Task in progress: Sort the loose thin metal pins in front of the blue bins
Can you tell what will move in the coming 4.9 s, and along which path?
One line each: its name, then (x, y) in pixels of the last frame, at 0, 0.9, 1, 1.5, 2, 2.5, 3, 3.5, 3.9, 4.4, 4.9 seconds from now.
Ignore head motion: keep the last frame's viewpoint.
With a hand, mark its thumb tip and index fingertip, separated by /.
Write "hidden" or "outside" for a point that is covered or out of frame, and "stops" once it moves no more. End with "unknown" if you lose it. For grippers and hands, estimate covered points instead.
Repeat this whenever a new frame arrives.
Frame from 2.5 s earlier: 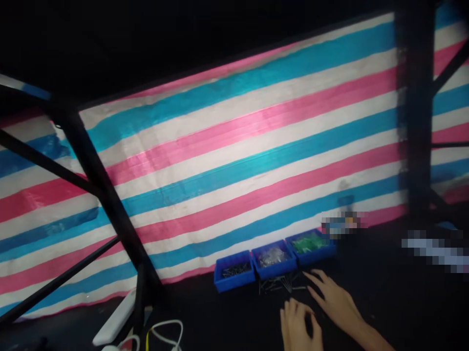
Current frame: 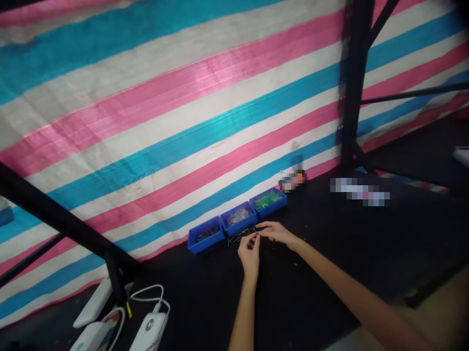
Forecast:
thin metal pin: (256, 235) (252, 233) (251, 233) (222, 235) (207, 236) hidden hidden hidden hidden hidden hidden
left hand: (258, 236)/(257, 233) (251, 233)/(253, 234) (251, 233)/(253, 234) (222, 237)/(220, 234) (206, 239)/(203, 236) (225, 235)/(223, 230) (249, 245)/(252, 242) (255, 246)/(257, 247) (255, 246)/(258, 247) (258, 246)/(261, 244) (257, 243)/(259, 245)
right hand: (259, 232)/(256, 228) (256, 234)/(255, 238) (255, 238)/(255, 242) (257, 232)/(255, 232) (256, 236)/(254, 235) (258, 239)/(255, 235) (258, 241)/(256, 239) (260, 244)/(259, 243) (260, 244)/(256, 240) (258, 237)/(258, 237) (256, 234)/(255, 235)

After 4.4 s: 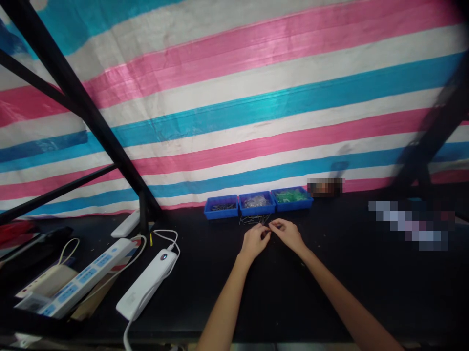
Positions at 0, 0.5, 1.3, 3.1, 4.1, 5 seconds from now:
left hand: (269, 233)/(272, 233) (270, 230)/(270, 233) (267, 225)/(267, 224) (241, 212)/(233, 202) (262, 231)/(268, 230) (263, 230)/(264, 229)
right hand: (271, 226)/(270, 226) (271, 223)/(269, 223) (272, 221)/(269, 222) (264, 234)/(261, 233) (267, 235)/(264, 223) (268, 235)/(264, 222)

